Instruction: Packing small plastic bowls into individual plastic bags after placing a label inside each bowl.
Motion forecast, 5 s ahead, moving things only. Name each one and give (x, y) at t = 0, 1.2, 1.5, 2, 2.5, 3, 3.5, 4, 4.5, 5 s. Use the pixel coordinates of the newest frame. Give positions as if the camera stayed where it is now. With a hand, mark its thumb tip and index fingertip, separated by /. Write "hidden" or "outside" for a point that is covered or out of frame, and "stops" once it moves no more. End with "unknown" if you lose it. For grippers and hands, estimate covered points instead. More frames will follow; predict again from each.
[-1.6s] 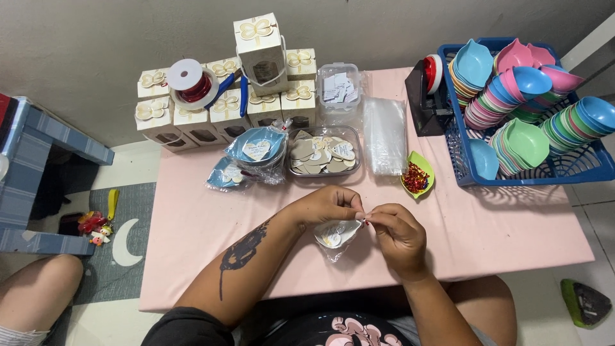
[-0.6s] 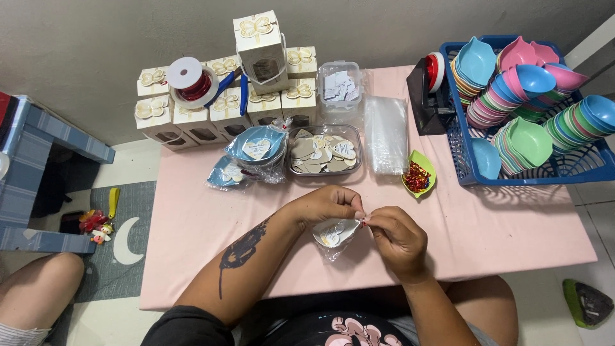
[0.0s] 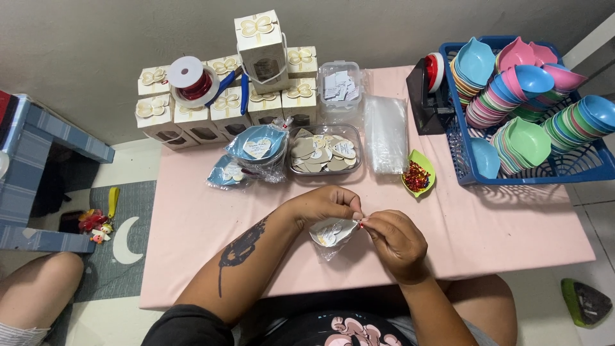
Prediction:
bagged white leaf bowl with label: (332, 235) (341, 233) (341, 232) (346, 230) (349, 230) (356, 220) (366, 220) (381, 221) (278, 202) (210, 165)
left hand: (362, 220)/(366, 218) (362, 216)/(360, 215) (363, 222)/(362, 216) (368, 212)/(364, 211) (369, 212)/(364, 210) (365, 231)/(363, 207) (378, 249)/(378, 197) (379, 237)/(382, 196) (294, 219)/(276, 164) (207, 164)/(192, 145)
right hand: (365, 223)/(363, 223) (364, 222)/(366, 217) (366, 219)/(368, 216) (367, 211)/(368, 209) (370, 212)/(372, 212) (379, 205)/(375, 214) (385, 206)/(383, 218) (402, 202)/(390, 214) (397, 205)/(385, 202) (387, 209)/(380, 204)

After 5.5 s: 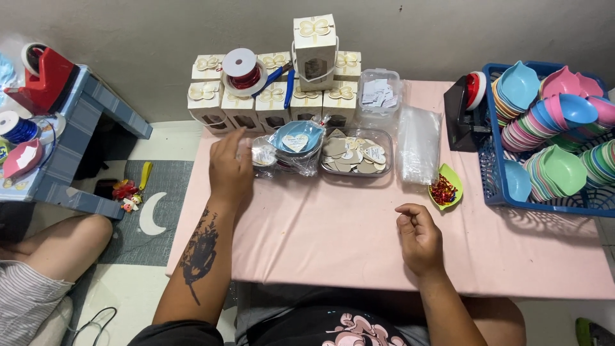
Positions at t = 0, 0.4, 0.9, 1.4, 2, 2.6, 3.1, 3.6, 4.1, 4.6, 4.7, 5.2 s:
left hand: (246, 143)/(246, 132) (346, 196)/(358, 186) (412, 189)/(421, 179) (407, 179)/(411, 171) (408, 175)/(410, 170) (408, 174)/(409, 171) (407, 178)/(409, 174) (410, 185)/(413, 182) (411, 180)/(419, 171) (408, 176)/(413, 170) (408, 175)/(413, 170) (408, 174)/(417, 165)
right hand: (404, 216)/(396, 213) (413, 212)/(406, 211) (419, 210)/(415, 205) (425, 182)/(435, 163) (434, 168)/(432, 171) (435, 168)/(432, 173) (437, 169)/(434, 172) (434, 169)/(433, 171) (431, 167)/(434, 170) (430, 168)/(431, 173) (429, 168)/(430, 172) (426, 172)/(425, 176)

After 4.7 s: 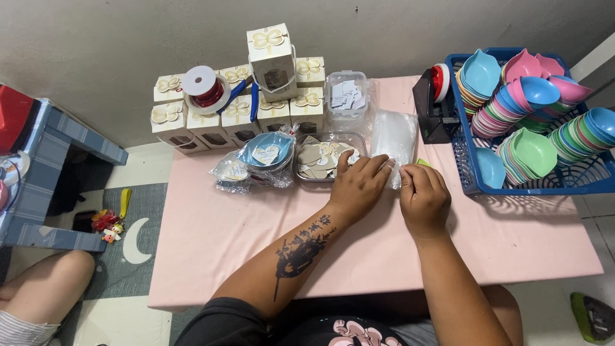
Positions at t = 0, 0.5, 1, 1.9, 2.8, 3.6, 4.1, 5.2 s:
clear plastic bag: (394, 147) (391, 150) (393, 161) (383, 180) (382, 199) (376, 198) (376, 198) (355, 182)
blue leaf-shaped bowl: (490, 168) (490, 168) (490, 168) (490, 168) (490, 168) (486, 172) (486, 171) (428, 187)
left hand: (384, 175)/(388, 169) (384, 173)/(391, 164) (383, 167)/(379, 172) (362, 176)/(365, 178) (386, 212)/(387, 199) (377, 203)/(379, 200) (379, 205)/(380, 198) (360, 181)/(360, 185)
right hand: (402, 166)/(404, 170) (399, 171)/(399, 175) (389, 180)/(394, 173) (395, 177)/(399, 168) (387, 186)/(388, 180) (480, 156)/(476, 140) (483, 146)/(480, 141) (458, 182)/(456, 193)

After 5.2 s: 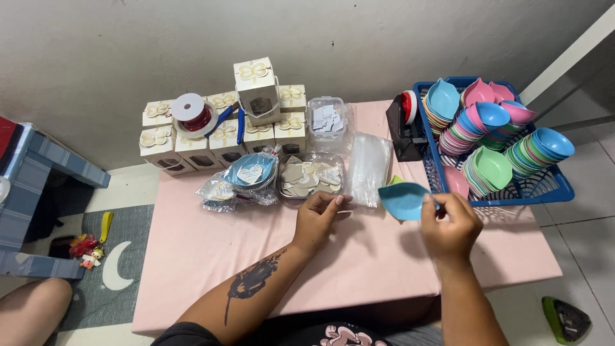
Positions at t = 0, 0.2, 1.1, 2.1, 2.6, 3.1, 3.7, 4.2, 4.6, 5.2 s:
clear plastic bag: (338, 198) (335, 189) (323, 186) (320, 184) (315, 178) (319, 179) (346, 207) (352, 216) (354, 217) (363, 217)
blue leaf-shaped bowl: (405, 201) (382, 229) (371, 226) (377, 220) (368, 229) (376, 228) (374, 221) (359, 217) (358, 215) (366, 215)
left hand: (343, 197)/(343, 200) (336, 195)/(333, 199) (327, 191)/(335, 197) (328, 186)/(341, 190) (321, 183)/(338, 188) (324, 185)/(340, 189) (345, 199)/(352, 198) (356, 213)/(353, 196) (361, 221)/(353, 196) (347, 207)/(353, 191)
right hand: (430, 195)/(429, 205) (405, 222)/(407, 226) (393, 227)/(401, 242) (401, 224)/(402, 238) (391, 230)/(395, 244) (399, 231)/(405, 245) (398, 221)/(399, 226) (379, 227)/(380, 228) (373, 234)/(377, 220) (388, 220)/(389, 211)

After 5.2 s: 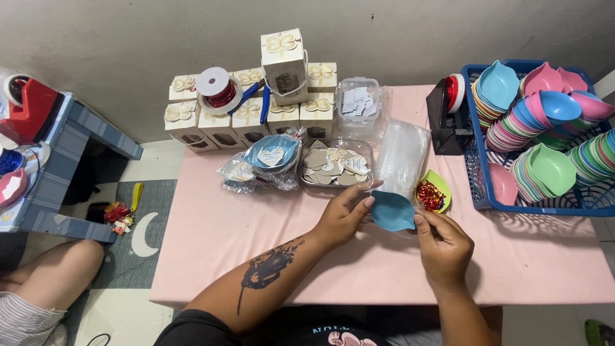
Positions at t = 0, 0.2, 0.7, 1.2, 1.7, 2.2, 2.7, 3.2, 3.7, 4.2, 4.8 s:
clear plastic bag: (389, 211) (390, 210) (391, 207) (381, 217) (373, 232) (370, 248) (371, 246) (376, 232) (378, 202) stops
blue leaf-shaped bowl: (392, 210) (391, 209) (391, 205) (382, 214) (368, 226) (367, 245) (370, 242) (374, 229) (376, 199) stops
heart-shaped paper label: hidden hidden hidden hidden hidden (358, 163) (358, 163) (376, 157) (441, 198) (424, 200) (419, 207)
left hand: (372, 200)/(380, 183) (379, 205)/(383, 185) (383, 212)/(382, 187) (373, 202)/(388, 194) (365, 207)/(382, 213) (364, 229)/(381, 228) (368, 227)/(382, 225) (367, 217)/(385, 208) (357, 191)/(380, 180) stops
right hand: (417, 217)/(419, 209) (426, 217)/(424, 210) (423, 218)/(444, 211) (405, 227)/(414, 214) (435, 185)/(429, 175) (364, 173)/(364, 160) (369, 160)/(373, 164) (386, 157)/(383, 158) (459, 209)/(463, 197) (427, 215)/(441, 207) (431, 217)/(436, 208)

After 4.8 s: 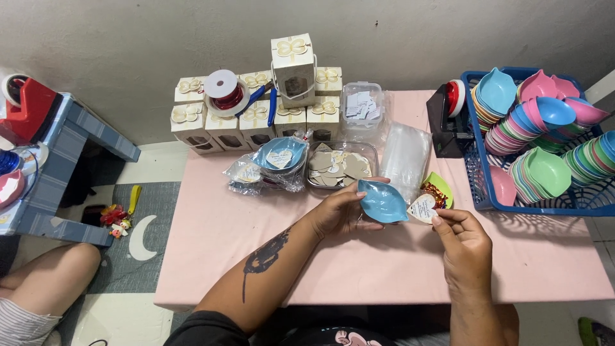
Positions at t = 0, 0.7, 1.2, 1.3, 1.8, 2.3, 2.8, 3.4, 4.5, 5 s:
clear plastic bag: (385, 204) (387, 207) (391, 209) (391, 211) (403, 213) (391, 224) (398, 234) (390, 241) (384, 245) (380, 244)
blue leaf-shaped bowl: (382, 202) (384, 204) (390, 207) (391, 210) (399, 213) (382, 226) (384, 239) (387, 241) (374, 244) (375, 244)
heart-shaped paper label: (423, 209) (415, 212) (389, 208) (390, 211) (398, 212) (379, 226) hidden hidden hidden hidden
left hand: (366, 195)/(385, 181) (368, 201)/(386, 186) (370, 201)/(390, 189) (372, 205)/(392, 192) (393, 238)/(386, 189) (397, 241)/(388, 206) (395, 246)/(407, 216) (390, 242)/(392, 226) (384, 258)/(386, 233) (385, 254)/(384, 235)
right hand: (435, 219)/(439, 210) (436, 217)/(438, 211) (424, 224)/(425, 209) (423, 222)/(416, 215) (434, 221)/(432, 217) (407, 227)/(402, 223) (397, 237)/(412, 207) (405, 232)/(402, 231) (379, 256)/(389, 232) (387, 243)/(385, 242)

